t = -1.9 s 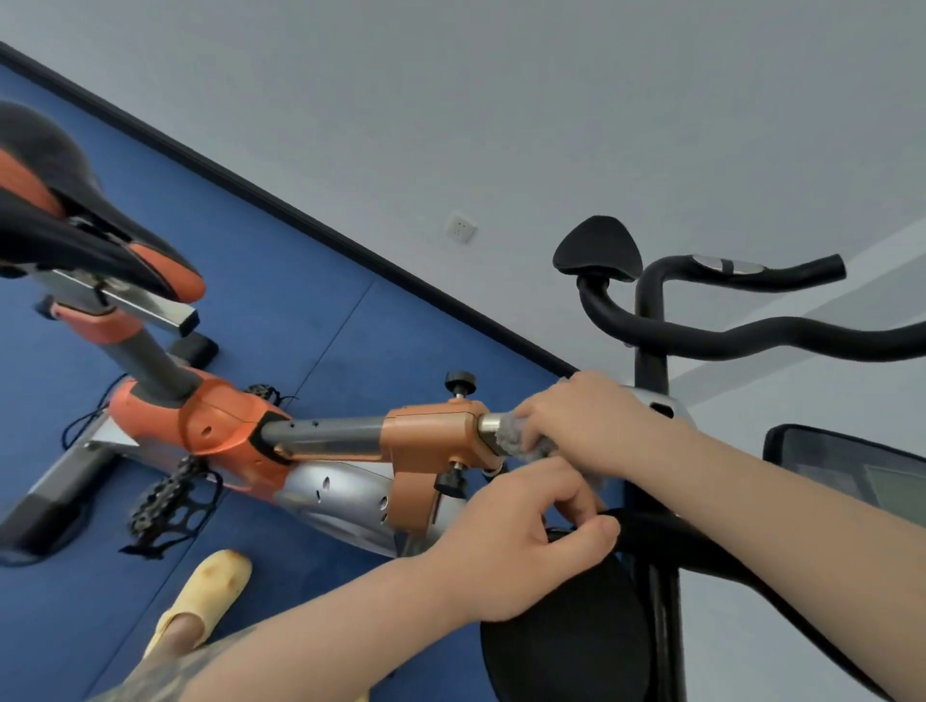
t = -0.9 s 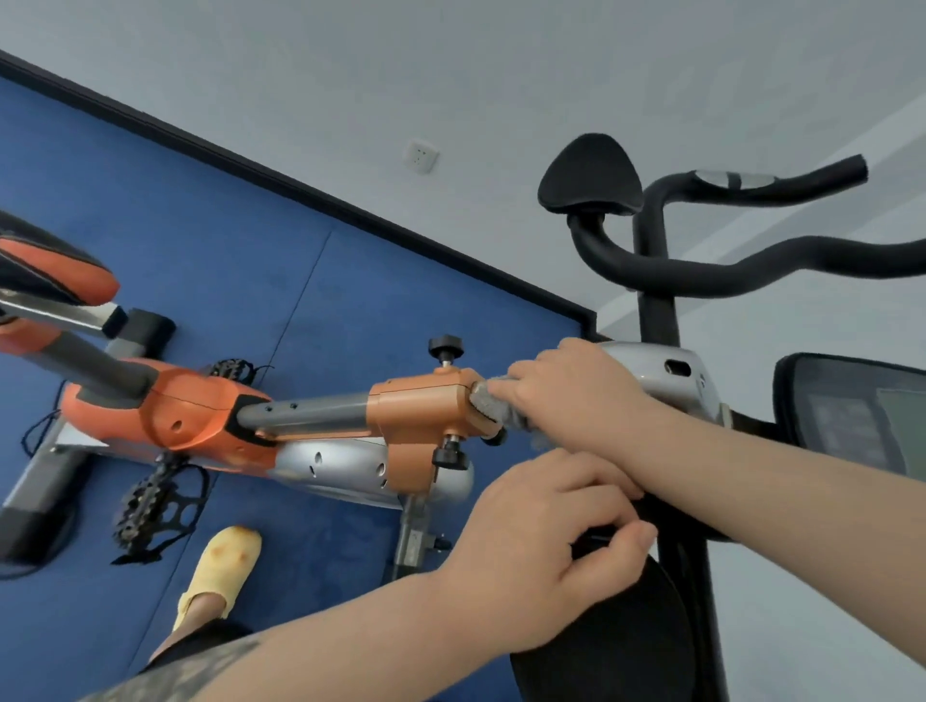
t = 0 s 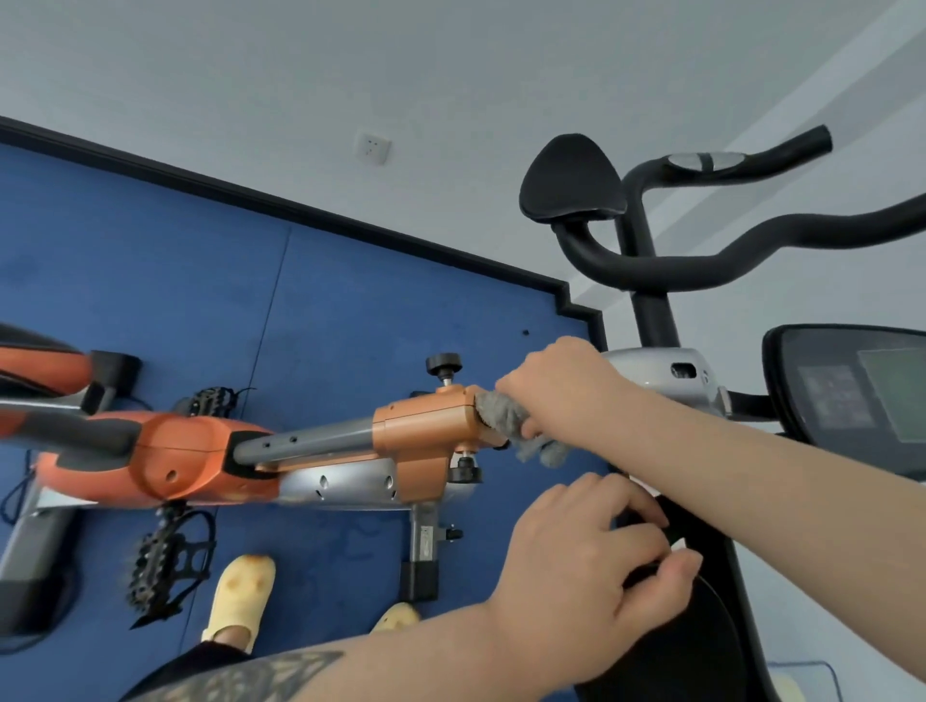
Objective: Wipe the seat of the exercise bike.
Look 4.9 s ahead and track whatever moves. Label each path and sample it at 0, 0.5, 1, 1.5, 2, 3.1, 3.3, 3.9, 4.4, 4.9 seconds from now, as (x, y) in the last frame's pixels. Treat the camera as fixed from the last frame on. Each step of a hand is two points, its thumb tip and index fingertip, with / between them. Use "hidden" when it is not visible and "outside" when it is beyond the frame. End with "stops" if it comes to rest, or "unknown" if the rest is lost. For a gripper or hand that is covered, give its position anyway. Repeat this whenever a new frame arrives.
gray cleaning cloth: (515, 423) (528, 422) (642, 400) (655, 398) (637, 387) (741, 579) (729, 573) (740, 640) outside outside
left hand: (687, 539)/(657, 562) (685, 540)/(659, 558) (683, 542)/(660, 567) (683, 539)/(657, 566) (682, 544)/(655, 572) (679, 546)/(680, 576) (687, 545)/(725, 591) (707, 577)/(727, 597) (851, 699)/(858, 691) outside
right hand: (521, 414)/(522, 394) (545, 414)/(537, 403) (636, 398)/(613, 349) (678, 376)/(673, 324) (663, 395)/(696, 353) (740, 582)/(733, 603) (762, 561)/(736, 584) (728, 676)/(760, 610) outside outside

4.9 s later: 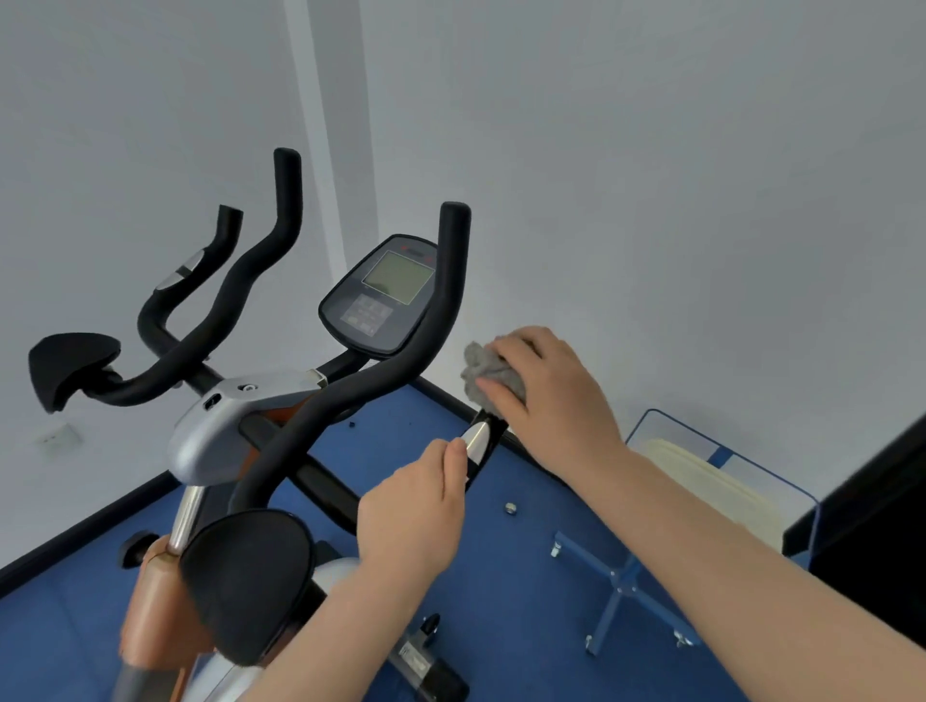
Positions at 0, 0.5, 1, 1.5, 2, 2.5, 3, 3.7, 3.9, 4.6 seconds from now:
gray cleaning cloth: (492, 376) (499, 378) (514, 382) (502, 413) (368, 405) (275, 421) (255, 452) (269, 338) (281, 342) (287, 364)
left hand: (446, 463)/(451, 447) (441, 463)/(438, 487) (420, 457)/(442, 470) (397, 450)/(433, 458) (235, 450)/(253, 436) (226, 498)/(248, 474) (248, 496)/(258, 470) (248, 328)/(253, 347) (236, 284)/(216, 300) (252, 302)/(277, 329)
right hand: (486, 377)/(492, 353) (497, 357)/(496, 352) (515, 377)/(523, 352) (517, 396)/(523, 362) (357, 402)/(366, 371) (280, 424)/(272, 412) (242, 460)/(247, 455) (223, 271)/(247, 293) (245, 250)/(306, 278) (304, 271)/(313, 280)

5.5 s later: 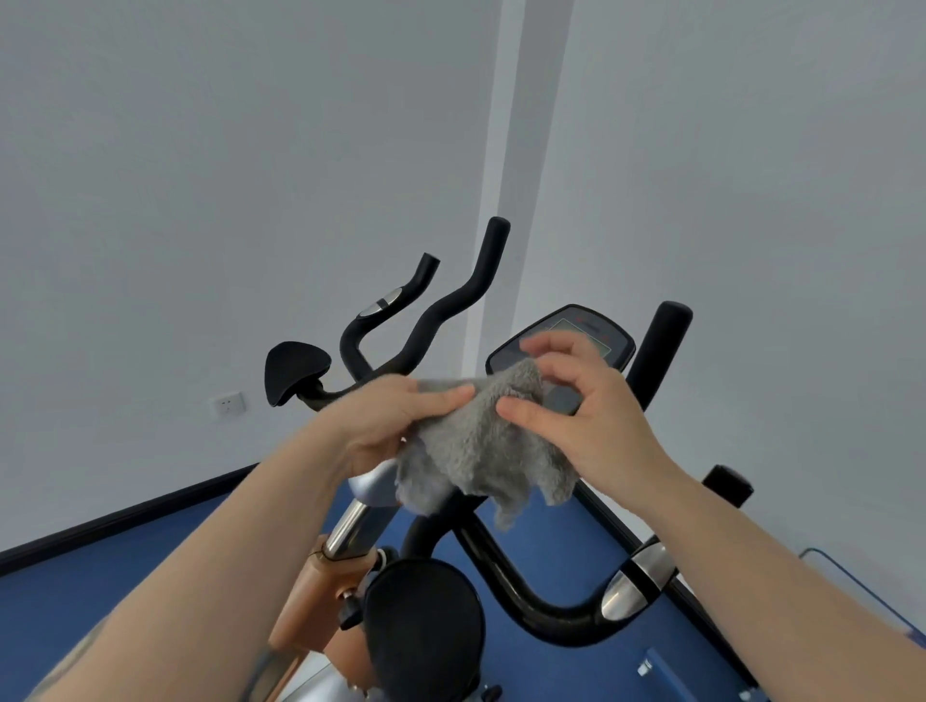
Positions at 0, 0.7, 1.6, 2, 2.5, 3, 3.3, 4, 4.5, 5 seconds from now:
gray cleaning cloth: (482, 441) (504, 471) (452, 485) (486, 505) (514, 475) (588, 432) (612, 419) (692, 316) (654, 372) (686, 332)
left hand: (477, 394)/(479, 415) (462, 449)/(454, 454) (383, 484)/(405, 470) (392, 488)/(415, 478) (450, 432)/(475, 429) (493, 429)/(519, 424) (517, 424)/(543, 418) (566, 430)/(573, 448) (561, 434)/(569, 455) (560, 433)/(568, 457)
right hand: (496, 403)/(506, 394) (484, 436)/(475, 431) (424, 488)/(437, 494) (446, 463)/(457, 467) (503, 454)/(506, 440) (567, 420)/(579, 405) (603, 409)/(609, 384) (681, 310)/(690, 278) (673, 366)/(685, 339) (703, 330)/(725, 300)

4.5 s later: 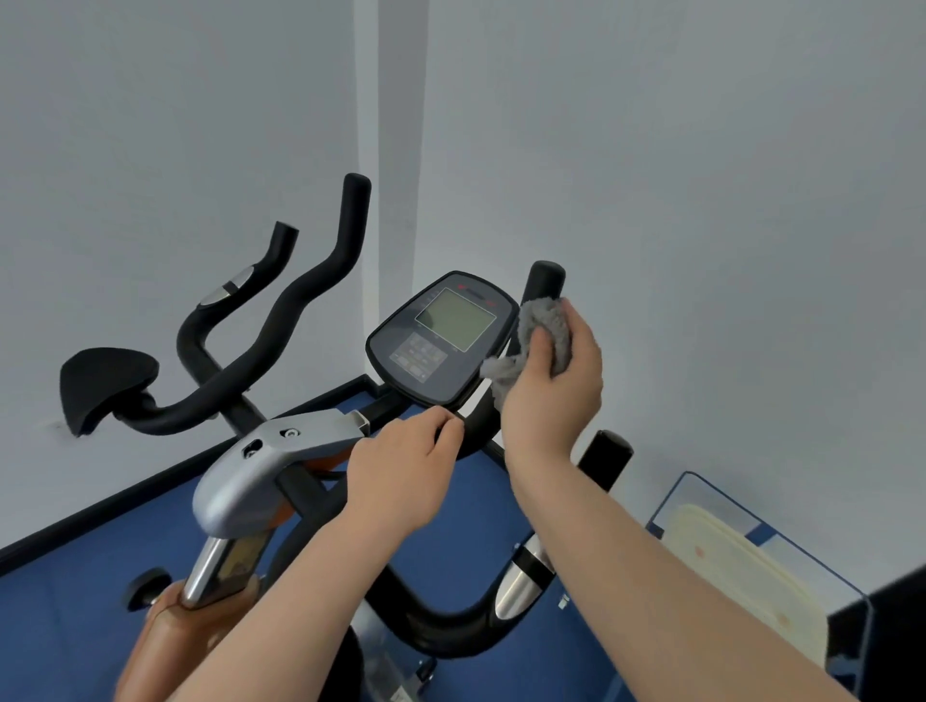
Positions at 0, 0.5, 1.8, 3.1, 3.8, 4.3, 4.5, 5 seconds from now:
gray cleaning cloth: (532, 340) (560, 294) (455, 428) (314, 490) (261, 512) (341, 541) (396, 592) (366, 586)
left hand: (445, 419)/(457, 440) (443, 418)/(455, 443) (357, 455)/(385, 438) (233, 552)/(264, 538) (241, 585)/(273, 579) (254, 582)/(279, 583) stops
right hand: (550, 331)/(560, 301) (576, 290)/(594, 255) (457, 409)/(451, 369) (310, 521)/(292, 481) (255, 508)/(240, 509) (352, 566)/(325, 540) (403, 611)/(377, 578) (349, 594)/(349, 576)

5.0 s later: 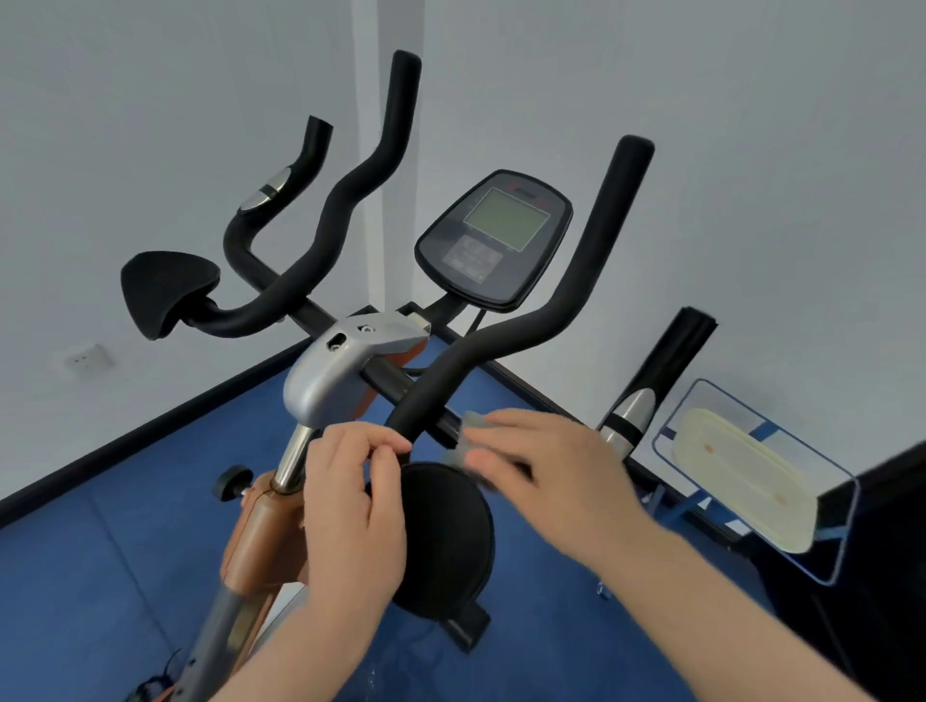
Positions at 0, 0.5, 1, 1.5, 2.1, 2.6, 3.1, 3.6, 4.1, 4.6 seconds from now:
gray cleaning cloth: (480, 447) (572, 442) (624, 374) (661, 334) (687, 318) (653, 325) (641, 372) (509, 468) (468, 446) (566, 448)
left hand: (381, 451)/(408, 450) (540, 407)/(568, 409) (524, 424)/(539, 431) (517, 424)/(540, 435) (512, 423)/(536, 431) (520, 427)/(541, 435) (447, 466)/(472, 451) (416, 467)/(439, 456) (408, 471)/(428, 462) (423, 472)/(447, 468)
right hand: (471, 452)/(459, 443) (584, 454)/(570, 435) (627, 384)/(607, 375) (663, 336)/(651, 326) (708, 330)/(694, 296) (663, 343)/(643, 321) (642, 407)/(620, 374) (522, 494)/(501, 459) (456, 427)/(439, 403) (599, 463)/(568, 439)

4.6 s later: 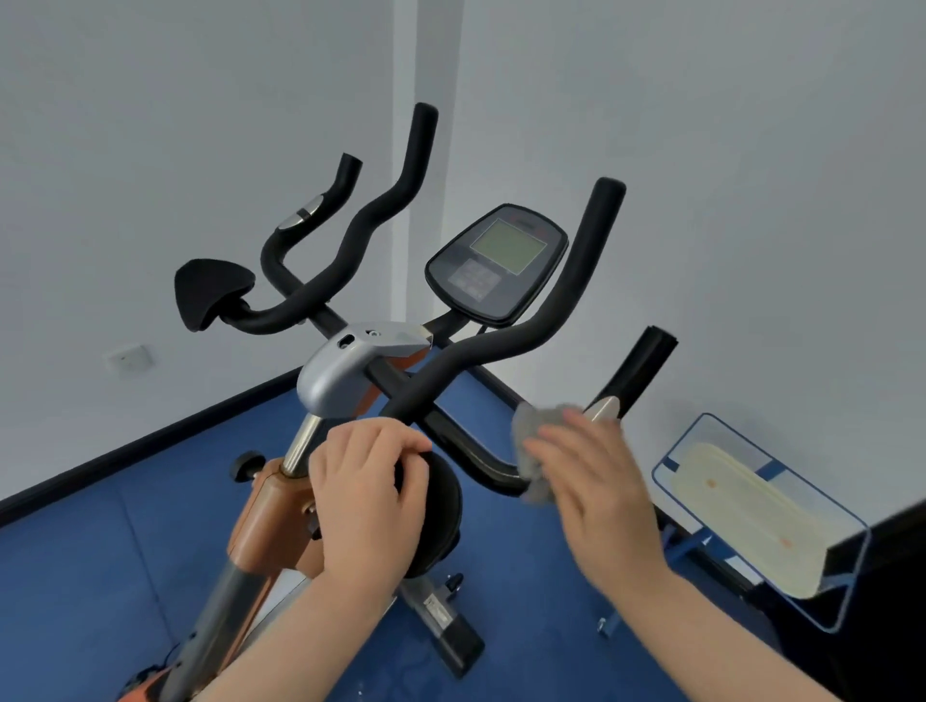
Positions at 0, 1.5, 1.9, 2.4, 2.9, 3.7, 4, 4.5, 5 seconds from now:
gray cleaning cloth: (537, 444) (567, 418) (549, 442) (578, 408) (604, 382) (601, 377) (619, 349) (631, 357) (528, 457)
left hand: (404, 449)/(425, 448) (480, 421)/(499, 425) (478, 421)/(497, 426) (477, 421)/(496, 424) (481, 423)/(500, 428) (478, 422)/(498, 427) (475, 423)/(497, 425) (471, 417)/(493, 421) (394, 437)/(403, 428)
right hand: (564, 459)/(540, 437) (578, 442)/(554, 415) (579, 431)/(554, 414) (587, 436)/(579, 405) (624, 391)/(665, 354) (618, 386)/(661, 343) (641, 333)/(631, 302) (652, 350)/(642, 330) (529, 476)/(523, 453)

